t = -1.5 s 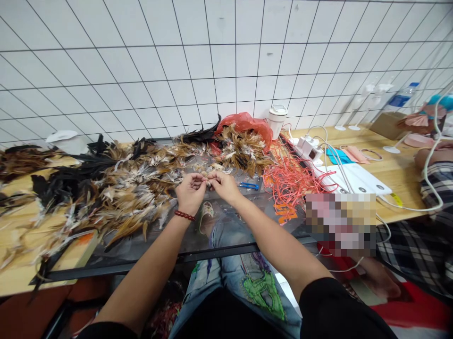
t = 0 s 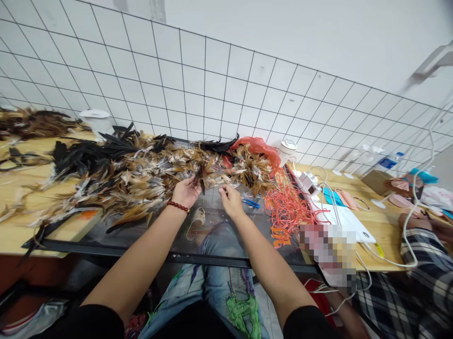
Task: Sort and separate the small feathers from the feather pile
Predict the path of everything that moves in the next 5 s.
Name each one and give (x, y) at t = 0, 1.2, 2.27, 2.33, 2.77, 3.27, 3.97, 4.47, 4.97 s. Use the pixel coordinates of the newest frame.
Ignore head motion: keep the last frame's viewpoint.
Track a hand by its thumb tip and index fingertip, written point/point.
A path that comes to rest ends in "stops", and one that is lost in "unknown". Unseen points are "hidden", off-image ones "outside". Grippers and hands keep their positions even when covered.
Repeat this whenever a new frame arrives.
long dark brown feather: (200, 176) (210, 183) (232, 181) (231, 182) (228, 183) hidden hidden hidden hidden
left hand: (198, 177)/(197, 176) (215, 196)/(215, 196) (220, 192)/(221, 191) (219, 191)/(221, 191) (219, 191)/(220, 190) (212, 186)/(210, 181) (198, 182)/(191, 177) (200, 182)/(195, 177) (202, 182)/(197, 177)
right hand: (221, 190)/(219, 190) (216, 191)/(219, 190) (226, 185)/(228, 191) (226, 185)/(228, 191) (224, 185)/(223, 186) unknown

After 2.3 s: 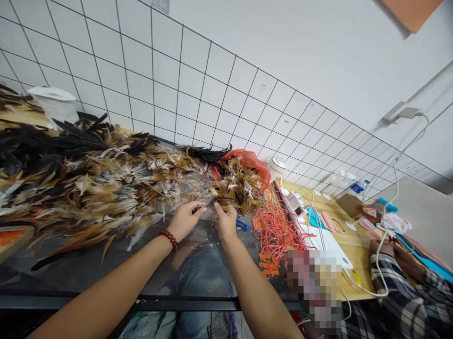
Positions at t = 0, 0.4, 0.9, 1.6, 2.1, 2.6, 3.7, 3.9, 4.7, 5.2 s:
bunch of small tan feathers: hidden hidden hidden hidden hidden hidden (197, 198) (199, 196) (187, 192) (182, 191)
brown feather: hidden hidden hidden hidden hidden (189, 167) (214, 187) (215, 188) (226, 181) hidden
left hand: (207, 208)/(208, 208) (207, 209)/(207, 206) (199, 202)/(197, 195) (182, 196)/(175, 189) (185, 195)/(179, 189) (187, 196)/(182, 189) (204, 203)/(200, 193) (203, 201)/(200, 197) (196, 195)/(190, 186) (187, 192)/(186, 186)

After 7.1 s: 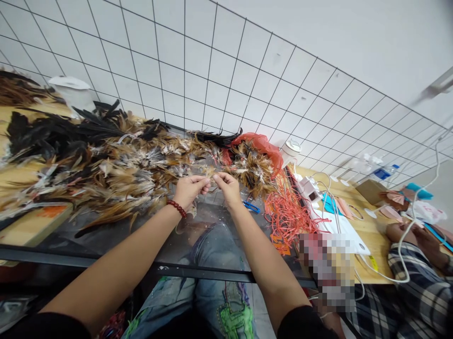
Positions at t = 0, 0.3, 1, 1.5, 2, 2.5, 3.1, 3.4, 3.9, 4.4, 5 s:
bunch of small tan feathers: (210, 174) (213, 177) (211, 177) (210, 176) (213, 177) (199, 174) (193, 171) (199, 171) (204, 172) (206, 175) (200, 173)
left hand: (213, 179)/(210, 182) (214, 181)/(213, 183) (208, 180)/(210, 181) (211, 180)/(208, 179) (216, 185)/(212, 187) (202, 171)/(200, 173) (195, 168)/(194, 171) (202, 171)/(200, 174) (209, 177)/(206, 178) (210, 180)/(209, 181) (201, 173)/(200, 175)
right hand: (214, 176)/(214, 175) (215, 176)/(214, 179) (216, 177)/(213, 175) (214, 177)/(215, 175) (212, 179)/(212, 180) (210, 186)/(209, 184) (211, 183)/(209, 185) (220, 173)/(221, 175) (217, 172)/(218, 174) (212, 177)/(213, 176) (212, 186)/(212, 185)

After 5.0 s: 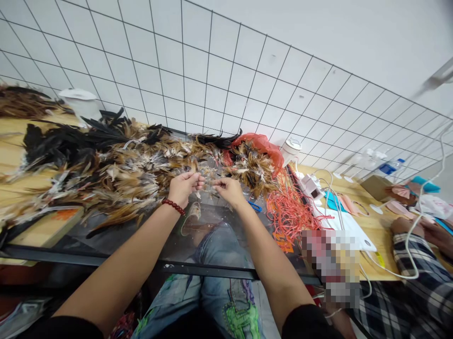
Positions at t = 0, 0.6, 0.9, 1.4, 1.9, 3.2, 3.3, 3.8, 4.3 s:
bunch of small tan feathers: (201, 174) (204, 175) (205, 176) (204, 179) (207, 176) (208, 178) (208, 178) (213, 182) (213, 183)
left hand: (203, 174)/(202, 176) (209, 178)/(207, 180) (211, 179)/(207, 181) (208, 178)/(205, 180) (212, 182)/(211, 183) (210, 182)/(211, 184) (210, 183)/(211, 184) (215, 190)/(215, 193) (213, 189)/(215, 190)
right hand: (214, 187)/(213, 185) (214, 183)/(210, 185) (215, 182)/(209, 181) (209, 190)/(203, 185) (212, 180)/(212, 179) (205, 192)/(209, 173) (204, 192)/(210, 171) (213, 182)/(213, 187) (214, 180)/(213, 183)

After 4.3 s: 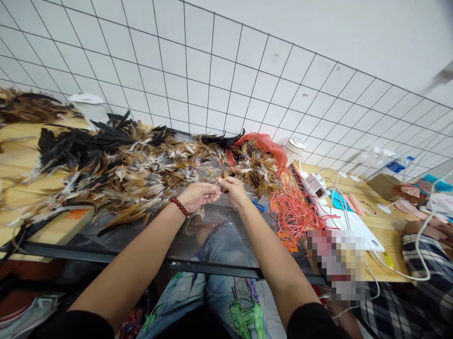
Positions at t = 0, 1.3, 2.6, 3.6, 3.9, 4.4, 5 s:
bunch of small tan feathers: (217, 183) (217, 182) (202, 174) (189, 168) (199, 172) (198, 174) (196, 169)
left hand: (217, 189)/(219, 190) (215, 187)/(217, 185) (205, 173)/(203, 174) (190, 166)/(189, 169) (204, 175)/(203, 177) (200, 178)/(200, 177) (199, 171)/(198, 175)
right hand: (218, 180)/(217, 183) (218, 183)/(216, 182) (218, 187)/(215, 188) (200, 188)/(198, 188) (211, 181)/(209, 181) (213, 179)/(211, 175) (209, 177)/(210, 180)

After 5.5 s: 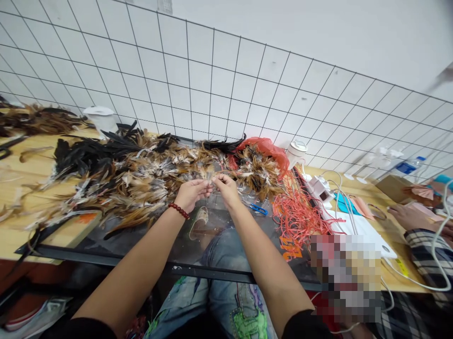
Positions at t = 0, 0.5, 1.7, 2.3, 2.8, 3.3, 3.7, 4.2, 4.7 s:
small white-tipped feather: hidden hidden hidden hidden (224, 183) (221, 189) (216, 191) (222, 189) (220, 186)
left hand: (212, 182)/(210, 183) (215, 185)/(212, 187) (220, 190)/(216, 194) (218, 187)/(216, 190) (213, 179)/(210, 183) (211, 179)/(209, 182) (216, 181)/(214, 183) (215, 185)/(215, 187) (212, 179)/(210, 181)
right hand: (213, 178)/(215, 180) (212, 178)/(213, 181) (212, 182)/(215, 189) (212, 181)/(213, 189) (228, 185)/(225, 185) (222, 179)/(223, 181) (216, 179)/(219, 181) (221, 179)/(222, 179) (227, 180)/(227, 176)

